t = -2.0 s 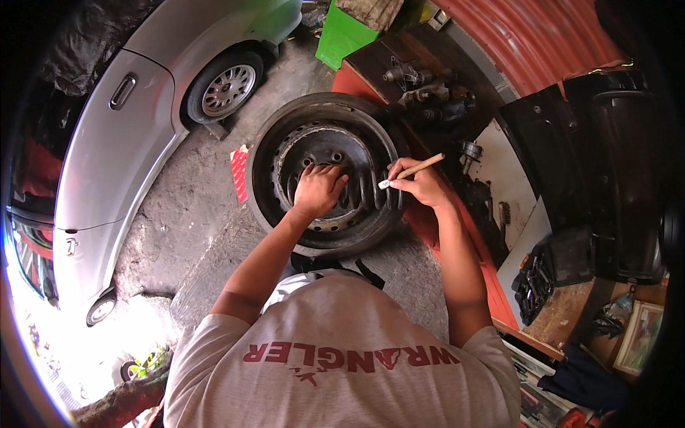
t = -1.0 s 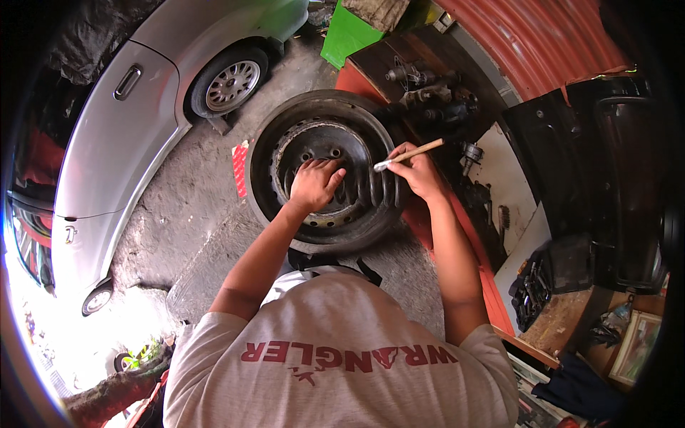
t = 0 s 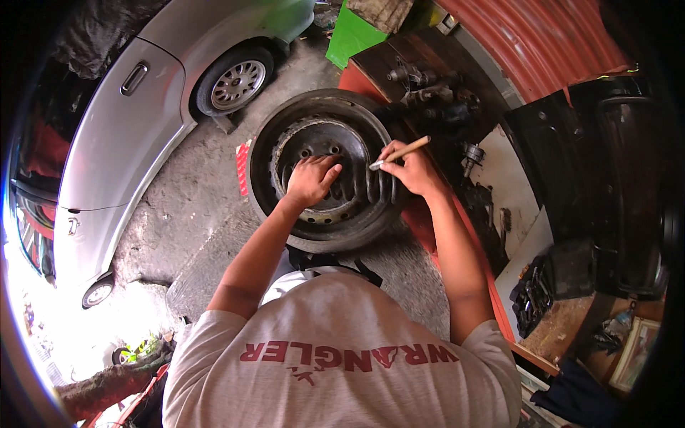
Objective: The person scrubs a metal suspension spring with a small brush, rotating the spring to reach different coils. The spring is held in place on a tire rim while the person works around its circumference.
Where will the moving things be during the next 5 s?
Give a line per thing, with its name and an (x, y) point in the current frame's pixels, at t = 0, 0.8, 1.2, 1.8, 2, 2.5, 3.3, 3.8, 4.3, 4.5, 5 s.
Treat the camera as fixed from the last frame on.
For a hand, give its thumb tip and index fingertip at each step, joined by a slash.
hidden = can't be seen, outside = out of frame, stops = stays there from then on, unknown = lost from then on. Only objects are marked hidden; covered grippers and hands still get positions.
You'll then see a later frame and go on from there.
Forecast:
small wooden-handled brush: (400, 153) (385, 148) (373, 154) (376, 147) (388, 139) (391, 136) (392, 146) (393, 143) (423, 171) (419, 167) (419, 196)
left hand: (339, 168)/(336, 158) (340, 167)/(336, 157) (340, 167)/(338, 156) (332, 158)/(335, 150) (325, 151)/(330, 144) (324, 152)/(329, 145) (328, 156)/(328, 148) (324, 151)/(327, 147) (282, 155)/(280, 160) (284, 154)/(289, 157) (281, 139)/(278, 133)
right hand: (382, 168)/(384, 161) (373, 167)/(375, 158) (368, 168)/(368, 159) (377, 169)/(378, 163) (377, 158)/(379, 151) (379, 156)/(379, 152) (378, 163)/(379, 160) (379, 155)/(381, 151) (411, 163)/(412, 162) (405, 157)/(407, 157) (404, 189)/(409, 185)

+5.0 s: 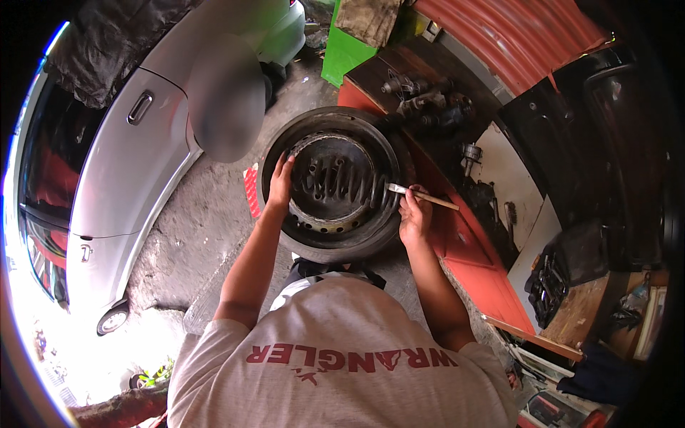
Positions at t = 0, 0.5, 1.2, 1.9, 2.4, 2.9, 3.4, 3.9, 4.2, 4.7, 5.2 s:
small wooden-handled brush: (423, 197) (417, 204) (398, 197) (386, 202) (398, 170) (398, 168) (392, 172) (389, 174) (381, 183) (387, 182) (387, 191)
left hand: (289, 156)/(285, 152) (295, 173)/(282, 163) (341, 175)/(327, 158) (330, 175)/(324, 157) (332, 176)/(328, 160) (335, 173)/(332, 160) stops
right hand: (408, 192)/(412, 188) (398, 200)/(402, 196) (380, 200)/(380, 196) (373, 208)/(372, 204) (379, 178)/(381, 173) (383, 183)/(383, 179) (377, 189)/(378, 185) (378, 193)/(377, 187) (373, 198)/(373, 192) stops

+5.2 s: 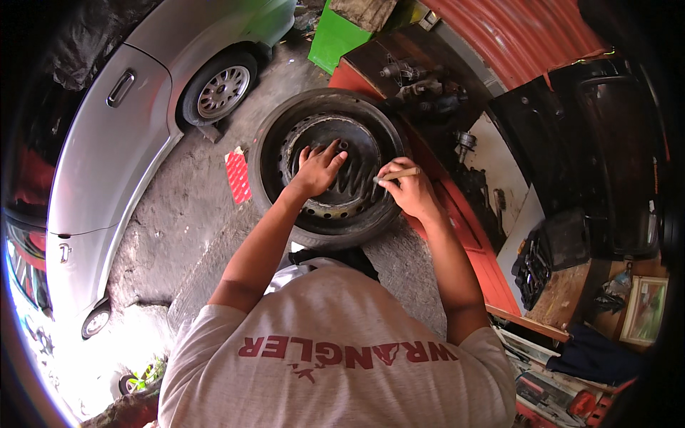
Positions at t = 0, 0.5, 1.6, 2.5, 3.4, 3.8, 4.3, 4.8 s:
small wooden-handled brush: (396, 175) (405, 179) (415, 162) (426, 158) (426, 185) (419, 193) (432, 186) (405, 164)
left hand: (341, 159)/(337, 142) (340, 158)/(339, 143) (340, 158)/(332, 142) (334, 154)/(329, 139) (292, 139)/(291, 135) (288, 149)/(282, 146) (342, 159)/(333, 141) unknown
right hand: (381, 185)/(382, 179) (386, 182)/(389, 177) (393, 168)/(394, 164) (406, 158)/(406, 153) (410, 181)/(414, 177) (403, 192)/(405, 186) (409, 180)/(410, 178) (385, 173)/(386, 168)

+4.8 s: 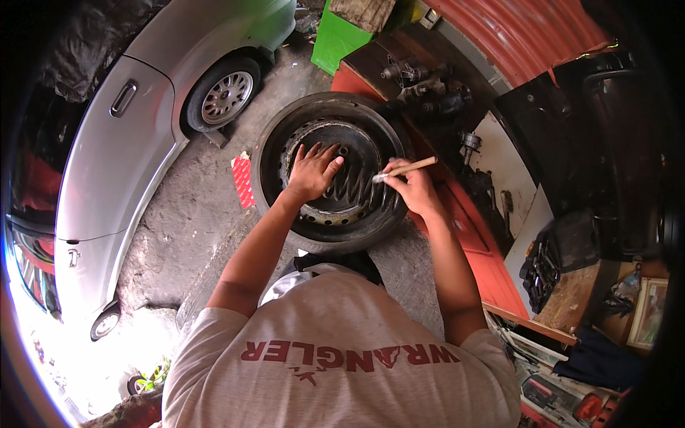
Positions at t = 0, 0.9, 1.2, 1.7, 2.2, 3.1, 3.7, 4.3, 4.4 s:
small wooden-handled brush: (406, 169) (412, 171) (407, 167) (399, 169) (434, 178) (425, 194) (411, 177) (403, 175) (402, 175)
right hand: (386, 178)/(387, 173) (392, 180)/(392, 175) (386, 178)/(386, 173) (383, 184)/(382, 180) (419, 173)/(420, 172) (407, 193)/(410, 187) (390, 186)/(389, 181) stops

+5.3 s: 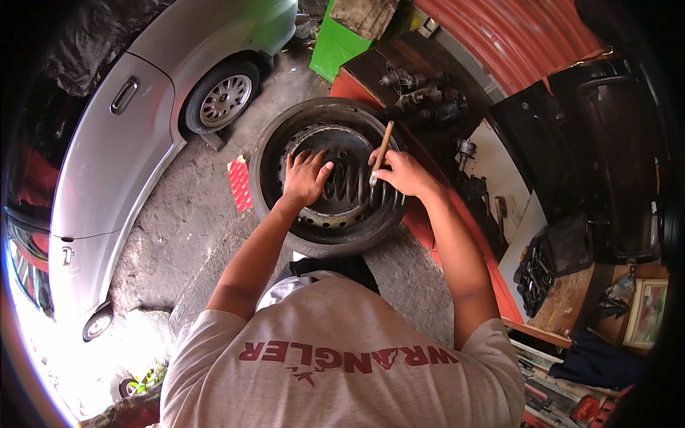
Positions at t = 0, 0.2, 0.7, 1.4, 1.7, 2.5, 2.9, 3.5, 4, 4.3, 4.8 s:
small wooden-handled brush: (382, 152) (379, 152) (374, 149) (399, 154) (396, 152) (434, 157) (416, 170) (416, 191) (422, 188) (385, 165) (378, 161)
right hand: (377, 169)/(375, 159) (374, 172)/(371, 160) (371, 169)/(368, 155) (384, 169)/(385, 165) (379, 169)/(381, 163) (414, 159)/(418, 156) (407, 167)/(404, 169) (402, 194)/(404, 188) (400, 189)/(402, 186) (376, 180)/(376, 172) (372, 180)/(375, 173)

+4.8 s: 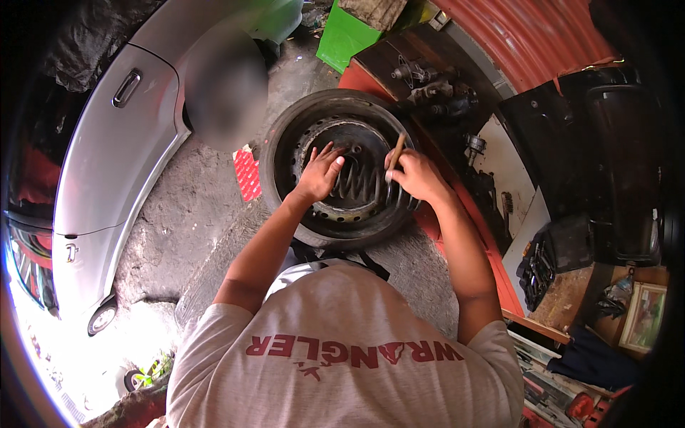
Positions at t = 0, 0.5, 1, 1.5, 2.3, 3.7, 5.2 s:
small wooden-handled brush: (395, 157) (405, 152) (423, 164) (420, 158) (410, 158) (409, 153) (409, 146)
right hand: (389, 176)/(391, 169) (395, 169)/(396, 160) (404, 175)/(407, 169) (402, 168)/(403, 163) (396, 170)/(396, 167) (394, 167)/(394, 161) (403, 165)/(402, 155)

